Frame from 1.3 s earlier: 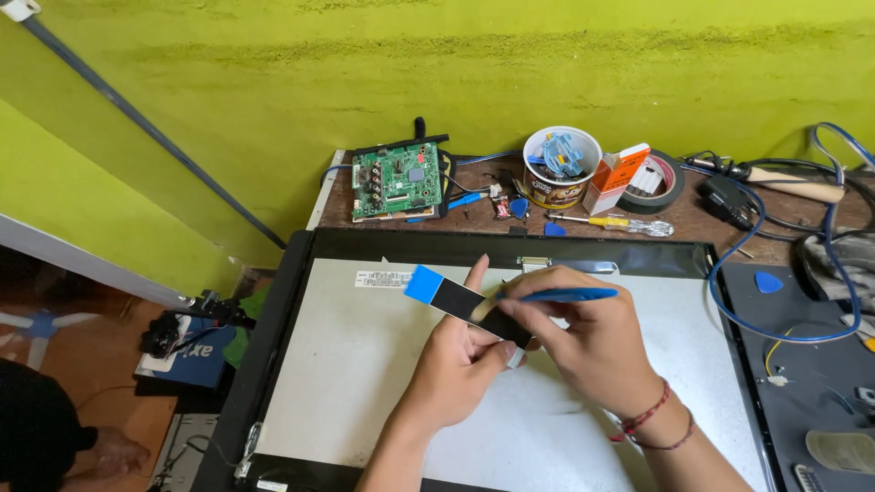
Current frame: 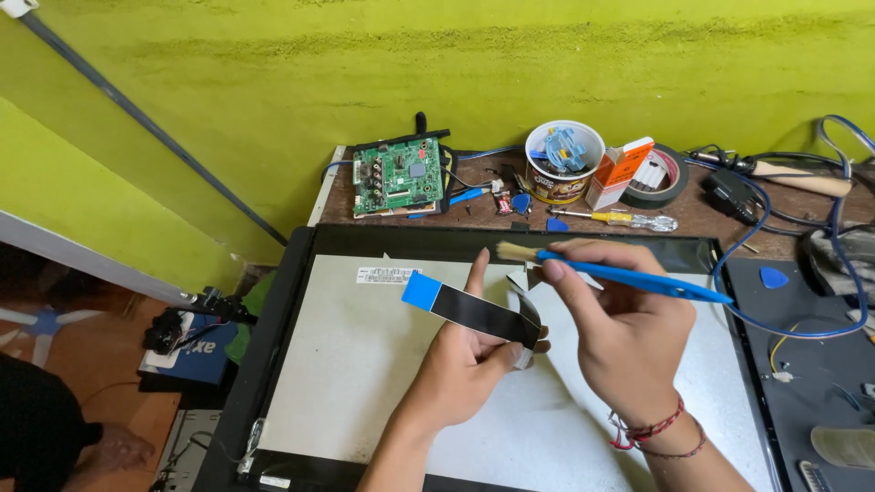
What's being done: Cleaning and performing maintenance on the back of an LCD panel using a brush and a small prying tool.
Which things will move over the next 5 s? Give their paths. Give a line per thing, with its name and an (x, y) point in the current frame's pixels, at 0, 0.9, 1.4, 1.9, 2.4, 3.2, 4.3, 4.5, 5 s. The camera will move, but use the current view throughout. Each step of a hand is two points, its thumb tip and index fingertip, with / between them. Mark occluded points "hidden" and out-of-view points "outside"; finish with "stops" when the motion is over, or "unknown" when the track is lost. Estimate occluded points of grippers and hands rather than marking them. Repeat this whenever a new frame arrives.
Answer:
blue-handled brush: (615, 275) (569, 281) (567, 278) (576, 278) (585, 269) (583, 268) (597, 250) (583, 262) (606, 251)
black ribbon cable with blue tab: (492, 318) (477, 309) (466, 312) (465, 312) (469, 313) (465, 331) stops
left hand: (522, 342)/(479, 254) (505, 328)/(477, 265) (497, 338)/(515, 326) (497, 339)/(513, 314) (495, 337)/(514, 302) (491, 356)/(499, 297) stops
right hand: (557, 267)/(569, 256) (538, 276)/(535, 280) (542, 284)/(538, 286) (530, 294)/(531, 289) (541, 284)/(545, 279) (542, 274)/(546, 268) (564, 252)/(561, 243) (562, 270)/(554, 269) (584, 251)/(578, 244)

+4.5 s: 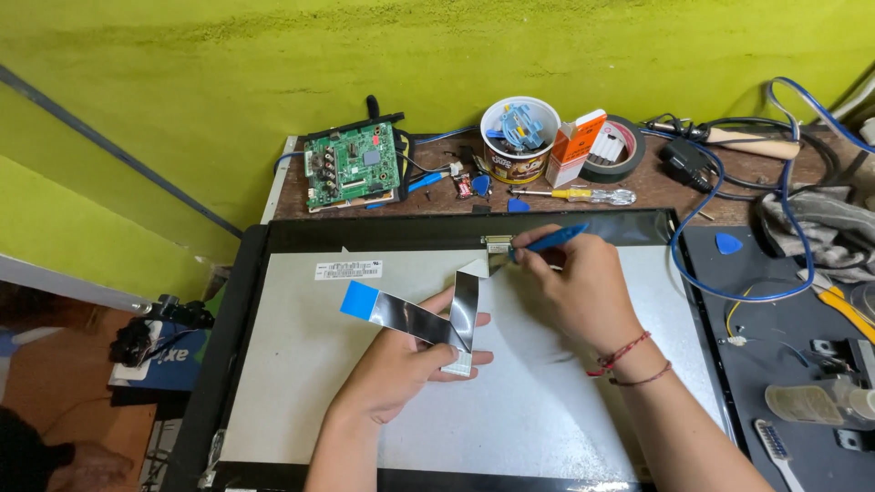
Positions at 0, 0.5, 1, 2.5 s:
blue-handled brush: (543, 243) (564, 231) (547, 244) (581, 218)
right hand: (522, 253)/(514, 253) (542, 232)/(536, 225) (526, 248)/(518, 240) (563, 216)/(553, 206)

